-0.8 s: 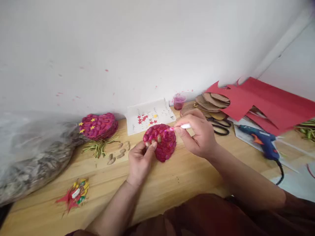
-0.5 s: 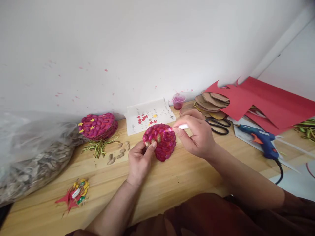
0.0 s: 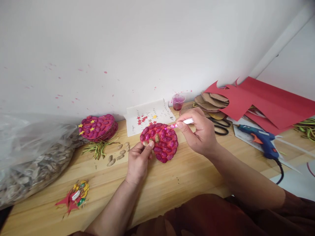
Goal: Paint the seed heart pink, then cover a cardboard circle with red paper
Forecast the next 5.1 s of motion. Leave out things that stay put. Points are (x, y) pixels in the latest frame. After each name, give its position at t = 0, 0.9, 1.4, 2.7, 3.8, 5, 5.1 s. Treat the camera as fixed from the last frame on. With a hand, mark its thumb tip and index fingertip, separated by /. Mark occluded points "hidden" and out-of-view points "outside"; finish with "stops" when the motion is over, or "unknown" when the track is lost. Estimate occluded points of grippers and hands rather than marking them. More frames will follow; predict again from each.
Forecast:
white-handled paintbrush: (181, 123) (179, 125) (178, 127) (170, 138) (172, 132) (168, 134) (167, 134)
right hand: (179, 123)/(179, 125) (178, 125)/(178, 126) (176, 127)/(177, 128) (169, 139)/(168, 140) (172, 132)/(172, 135) (166, 135)/(164, 133) (165, 136)/(164, 135)

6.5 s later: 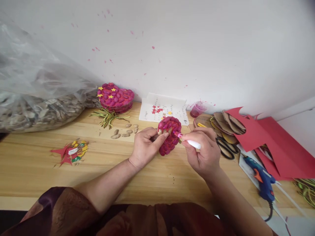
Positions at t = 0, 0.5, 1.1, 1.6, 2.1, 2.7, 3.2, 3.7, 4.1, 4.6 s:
white-handled paintbrush: (187, 140) (188, 138) (182, 142) (181, 143) (195, 136) (189, 136) (196, 135) (192, 135) (196, 135) (192, 133)
right hand: (185, 140)/(184, 139) (186, 138)/(185, 138) (179, 142)/(179, 140) (178, 143)/(179, 143) (192, 136)/(192, 134) (186, 135)/(186, 134) (191, 134)/(194, 134) (189, 134)/(191, 135) (193, 134)/(195, 135) (191, 134)/(192, 133)

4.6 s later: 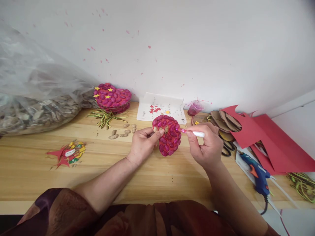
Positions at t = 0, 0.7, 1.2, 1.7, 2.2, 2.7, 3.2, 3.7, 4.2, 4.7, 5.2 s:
pink seed-covered heart: (168, 133) (172, 133) (171, 134) (172, 138) (172, 138) (169, 131) (165, 130) (164, 133) (163, 135) (160, 137) (161, 138)
white-handled paintbrush: (190, 132) (192, 130) (203, 124) (200, 123) (207, 107) (208, 103) (177, 145) (167, 150) (170, 157) (175, 154) (174, 154)
left hand: (165, 131)/(157, 142) (170, 136)/(166, 138) (166, 131)/(162, 138) (168, 132)/(163, 139) (168, 132)/(162, 140) (164, 127)/(160, 136) (161, 126)/(157, 135) (161, 127)/(156, 136) (164, 131)/(162, 132) (161, 134)/(161, 136) (162, 134)/(162, 134)
right hand: (189, 132)/(189, 132) (190, 131)/(190, 130) (205, 122)/(205, 122) (205, 120)/(202, 121) (208, 102)/(207, 105) (211, 100)/(209, 103) (176, 146)/(173, 143) (166, 152)/(166, 151) (169, 158)/(167, 157) (175, 154)/(174, 154) (174, 155)/(173, 154)

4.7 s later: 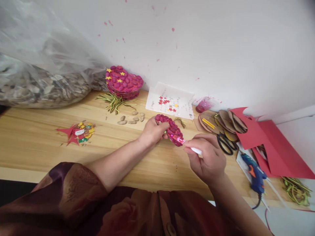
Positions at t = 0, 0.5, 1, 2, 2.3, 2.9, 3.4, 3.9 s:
pink seed-covered heart: (171, 128) (171, 129) (171, 129) (179, 128) (179, 129) (181, 130) stops
white-handled paintbrush: (188, 145) (187, 145) (185, 144) (211, 101) (210, 100) (218, 99) (226, 100) (201, 125)
left hand: (171, 125)/(171, 127) (173, 125)/(172, 125) (174, 126)/(172, 124) (180, 128)/(174, 129) (179, 130)/(174, 132) (177, 132)/(172, 133) (177, 132)/(174, 133) (180, 130)/(175, 134)
right hand: (187, 145)/(187, 144) (186, 146)/(186, 145) (184, 145)/(184, 145) (211, 97)/(211, 101) (209, 97)/(209, 100) (217, 97)/(216, 100) (233, 95)/(229, 98) (205, 125)/(205, 122)

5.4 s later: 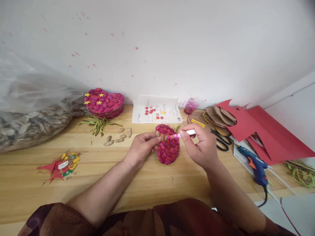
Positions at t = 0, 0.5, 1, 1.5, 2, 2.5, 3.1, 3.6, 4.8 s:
pink seed-covered heart: (168, 144) (167, 145) (168, 141) (168, 140) (166, 139) stops
white-handled paintbrush: (180, 134) (179, 135) (182, 132) (182, 133) (178, 137) (178, 137) (179, 136) (183, 134) (175, 141)
left hand: (165, 138)/(162, 139) (166, 140)/(162, 143) (164, 138)/(160, 139) (164, 138)/(160, 140) (163, 137)/(158, 143) stops
right hand: (182, 134)/(182, 134) (181, 134)/(181, 134) (186, 131)/(185, 131) (185, 133)/(184, 133) (179, 138)/(177, 138) (179, 138)/(177, 138) (181, 137)/(180, 136) (184, 135)/(183, 134) (176, 143)/(174, 143)

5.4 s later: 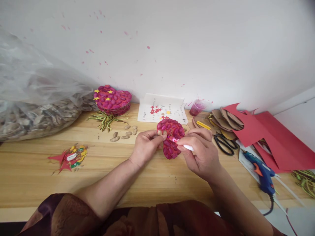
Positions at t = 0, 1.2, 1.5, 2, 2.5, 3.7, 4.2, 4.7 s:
white-handled paintbrush: (180, 143) (180, 140) (181, 141) (185, 137) (181, 143) (202, 103) (210, 100) (192, 134)
right hand: (181, 145)/(179, 146) (181, 142)/(181, 143) (182, 142)/(181, 143) (184, 139)/(183, 138) (181, 143)/(181, 143) (199, 100)/(202, 104) (212, 97)/(211, 99) (195, 133)/(194, 132)

